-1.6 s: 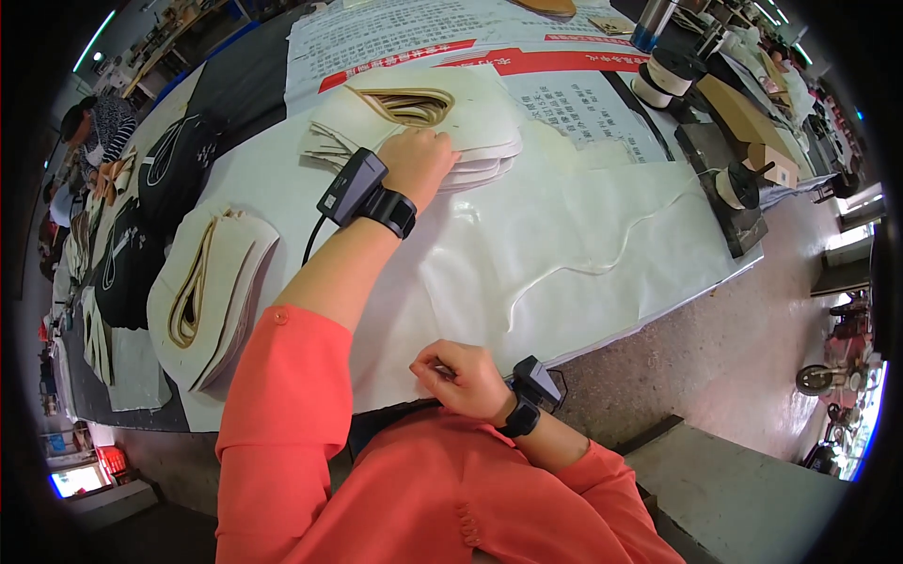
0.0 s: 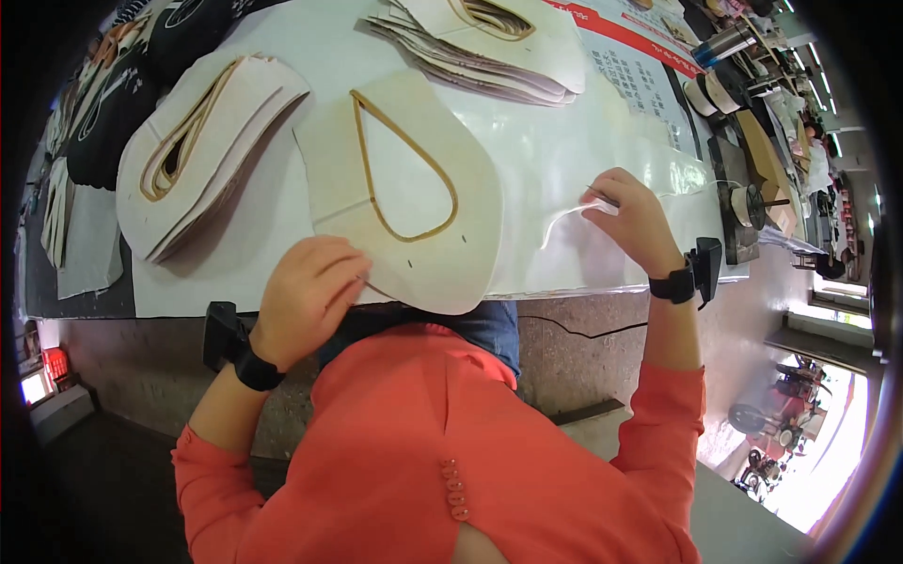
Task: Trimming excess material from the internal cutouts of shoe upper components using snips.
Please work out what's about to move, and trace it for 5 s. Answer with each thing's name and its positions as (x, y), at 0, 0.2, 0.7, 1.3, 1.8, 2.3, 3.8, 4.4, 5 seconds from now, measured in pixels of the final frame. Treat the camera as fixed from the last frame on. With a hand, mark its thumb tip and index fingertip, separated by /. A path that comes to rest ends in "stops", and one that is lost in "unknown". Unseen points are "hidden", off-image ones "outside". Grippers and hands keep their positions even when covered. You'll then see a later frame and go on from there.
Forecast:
metal thread snips: (604, 197) (579, 205) (553, 152) (304, 102) (433, 108) (438, 123) (400, 155) (414, 130) (399, 131)
cream shoe upper with tan-edged cutout: (405, 186) (402, 190) (431, 206) (441, 221) (442, 211) (442, 219) (437, 233) (440, 226) (440, 223)
thin white tape strip: (587, 207) (563, 213) (544, 173) (300, 114) (422, 145) (427, 158) (408, 193) (418, 173) (411, 175)
left hand: (358, 291)/(364, 268) (319, 249)/(320, 212) (367, 274)/(366, 238) (395, 284)/(390, 255) (396, 292)/(395, 264) (398, 305)/(398, 277) (353, 258)/(348, 225) (363, 262)/(361, 221) (361, 236)/(361, 210)
right hand: (589, 211)/(588, 198) (571, 217)/(571, 206) (547, 157)/(549, 154) (284, 122)/(291, 108) (410, 138)/(420, 138) (421, 154)/(428, 152) (397, 190)/(410, 188) (405, 166)/(416, 159) (398, 163)/(410, 163)

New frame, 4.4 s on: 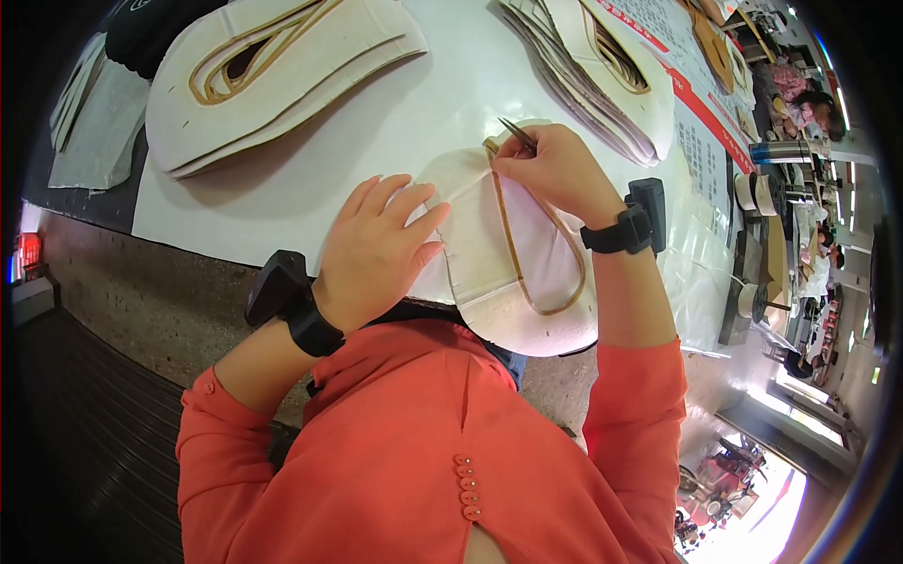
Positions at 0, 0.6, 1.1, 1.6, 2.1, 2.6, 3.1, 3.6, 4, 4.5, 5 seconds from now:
metal thread snips: (519, 135) (502, 130) (583, 162) (609, 204) (548, 200) (554, 212) (542, 220) (535, 215) (564, 233) (570, 232) (582, 239)
cream shoe upper with tan-edged cutout: (525, 243) (525, 240) (532, 237) (537, 234) (519, 205) stops
thin white tape strip: (488, 172) (480, 170) (536, 178) (559, 203) (504, 224) (507, 230) (504, 233) (501, 231) (530, 243) (535, 244) (552, 252)
left hand: (426, 249)/(443, 208) (436, 222)/(449, 197) (454, 214)/(468, 200) (454, 214)/(469, 199) (432, 268)/(454, 230) (433, 268)/(451, 232) (431, 267)/(451, 231) (440, 264)/(456, 222) (483, 286)/(495, 259) (480, 286)/(494, 258) (515, 298)/(535, 270)
right hand: (500, 167)/(508, 164) (492, 161)/(498, 164) (559, 190)/(569, 184) (581, 217)/(579, 230) (519, 223)/(522, 214) (519, 232)/(527, 242) (517, 238)/(523, 245) (516, 233)/(526, 243) (540, 252)/(544, 254) (548, 249)/(552, 255) (566, 259)/(568, 259)

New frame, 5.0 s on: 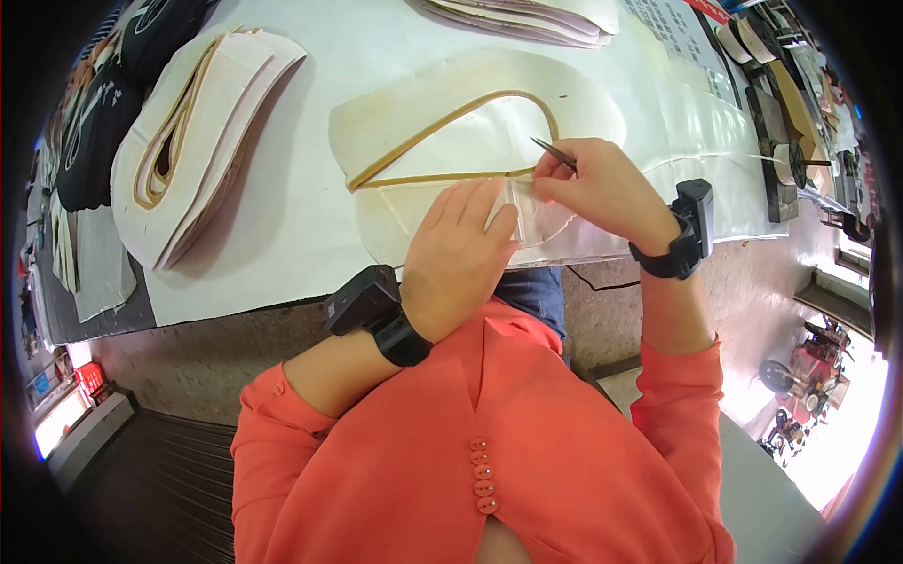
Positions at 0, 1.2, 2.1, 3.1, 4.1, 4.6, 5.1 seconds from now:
metal thread snips: (556, 154) (561, 144) (571, 128) (557, 157) (561, 157) (564, 159) (561, 172)
thin white tape strip: (529, 180) (536, 174) (551, 165) (538, 193) (538, 196) (539, 198) (536, 206)
left hand: (506, 245)/(511, 208) (521, 220)/(532, 200) (542, 209)/(551, 191) (520, 242)/(532, 224) (512, 242)/(522, 229) (508, 245)/(525, 226) (493, 246)/(511, 229)
right hand: (544, 183)/(553, 182) (552, 172)/(560, 172) (563, 160)/(571, 156) (552, 191)/(560, 187) (553, 190)/(562, 184) (552, 193)/(562, 189) (551, 203)/(555, 196)

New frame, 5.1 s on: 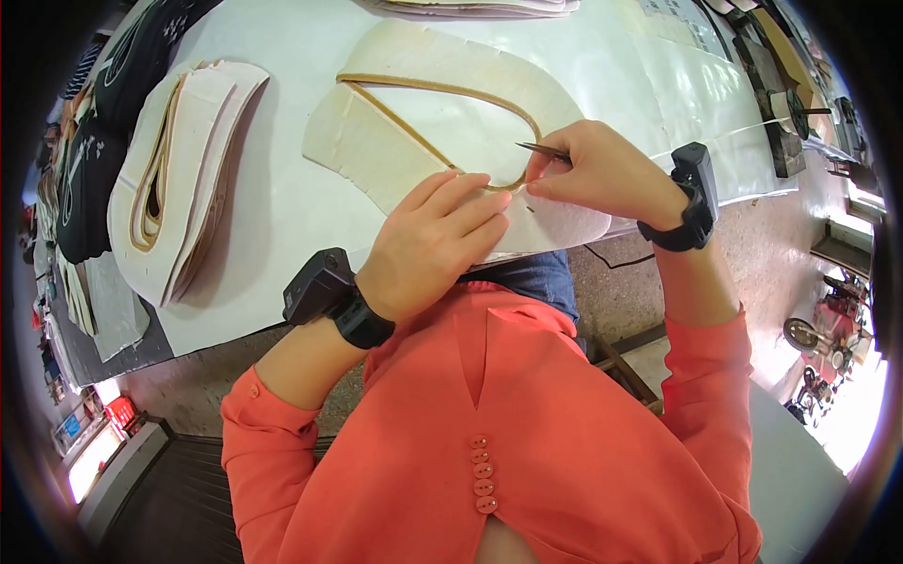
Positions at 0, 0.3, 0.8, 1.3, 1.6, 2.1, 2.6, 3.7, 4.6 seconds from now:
metal thread snips: (545, 151) (540, 158) (545, 148) (549, 137) (553, 127) (555, 125) (558, 116) (515, 181) (519, 173)
cream shoe upper with tan-edged cutout: (454, 131) (454, 132) (455, 131) (457, 131) (458, 131) (458, 129) (459, 130) (447, 149) (448, 149)
thin white tape strip: (523, 190) (518, 195) (525, 186) (530, 174) (534, 169) (534, 168) (539, 157) (490, 216) (494, 212)
left hand: (483, 238)/(499, 219) (487, 235)/(503, 217) (499, 232)/(514, 213) (512, 224)/(522, 208) (505, 224)/(519, 207) (508, 223)/(520, 209) (525, 214)/(531, 199) (458, 275)/(471, 249) (461, 267)/(471, 252)
right hand: (538, 186)/(542, 177) (535, 195)/(539, 188) (542, 181)/(548, 175) (545, 170)/(553, 167) (551, 159)/(559, 158) (547, 159)/(561, 154) (550, 150)/(562, 144) (503, 213)/(516, 211) (513, 206)/(521, 204)

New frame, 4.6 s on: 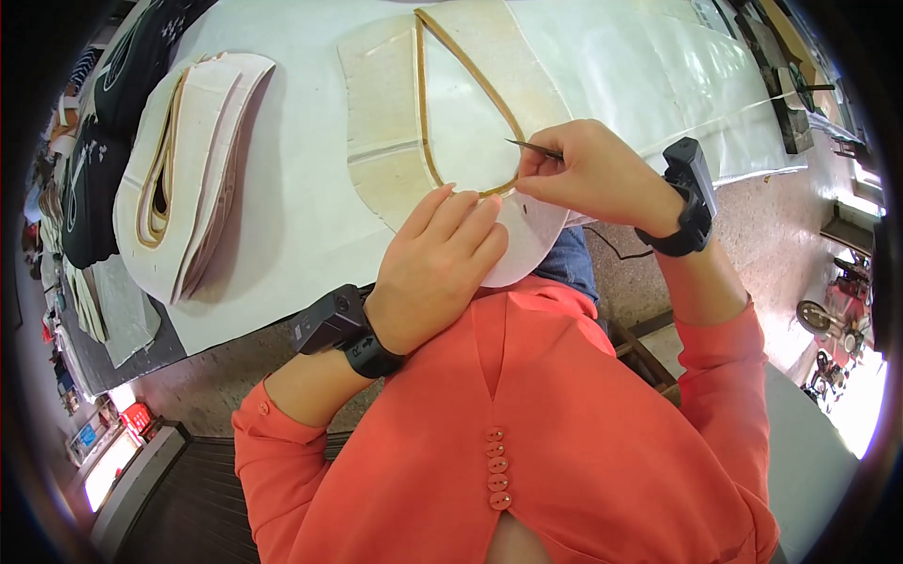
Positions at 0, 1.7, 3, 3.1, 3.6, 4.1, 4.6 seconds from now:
metal thread snips: (536, 149) (536, 152) (529, 152) (530, 154) (529, 156) (530, 143) (529, 130)
thin white tape strip: (512, 189) (520, 190) (508, 193) (509, 193) (510, 194) (523, 186) (526, 175)
left hand: (481, 246)/(491, 230) (480, 245)/(498, 220) (476, 255)/(490, 224) (477, 258)/(489, 223) (479, 243)/(495, 219) (497, 232)/(509, 217) (504, 228)/(513, 213)
right hand: (531, 182)/(539, 181) (539, 184)/(544, 177) (529, 187)/(538, 188) (529, 189)/(539, 189) (529, 190)/(544, 187) (534, 178)/(550, 168) (541, 167)/(554, 156)

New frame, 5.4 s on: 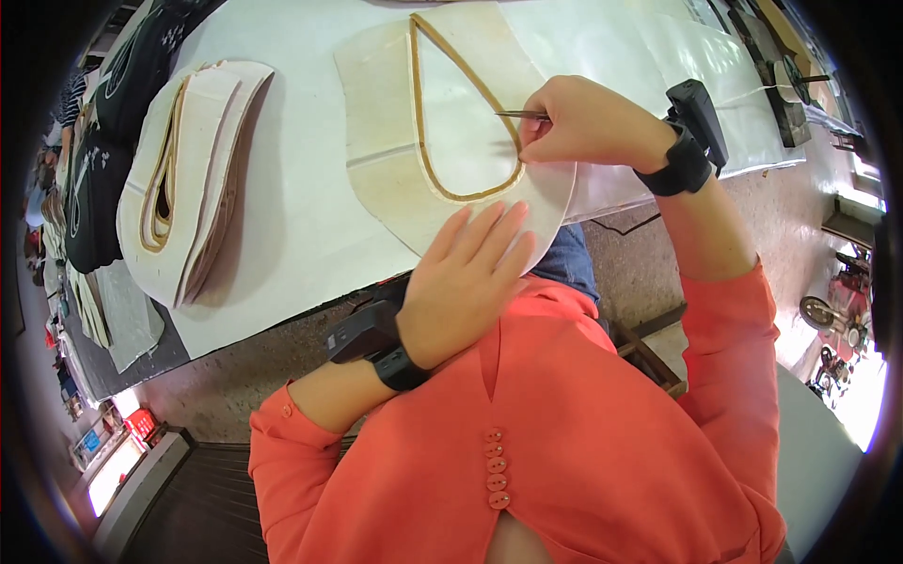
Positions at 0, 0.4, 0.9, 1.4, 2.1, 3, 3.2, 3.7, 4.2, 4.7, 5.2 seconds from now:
metal thread snips: (525, 114) (490, 172) (498, 161) (506, 135) (523, 111) (518, 115) (524, 116) (551, 92) (529, 121) (535, 105) (542, 105)
cream shoe upper with tan-edged cutout: (460, 124) (475, 136) (473, 137) (470, 136) (468, 136) (460, 150) (458, 151) (460, 148) (448, 171) stops
thin white tape strip: (522, 161) (480, 206) (491, 197) (496, 184) (510, 157) (505, 166) (510, 163) (529, 137) (514, 164) (519, 150) (526, 146)
left hand: (512, 273)/(524, 238) (460, 257)/(469, 237) (470, 249)/(479, 240) (476, 247)/(482, 237) (483, 238)/(491, 226) (491, 236)/(493, 227) (492, 231)/(498, 217) (501, 219)/(507, 203) (493, 223)/(500, 207) (499, 218)/(506, 206) (506, 203)/(523, 183)
right hand: (534, 155)/(547, 147) (498, 198)/(508, 198) (503, 194)/(520, 187) (502, 177)/(515, 171) (518, 149)/(536, 140) (514, 159)/(528, 152) (521, 155)/(540, 148) (539, 127)/(550, 119) (524, 158)/(542, 151) (528, 144)/(539, 136) (536, 140)/(546, 133)

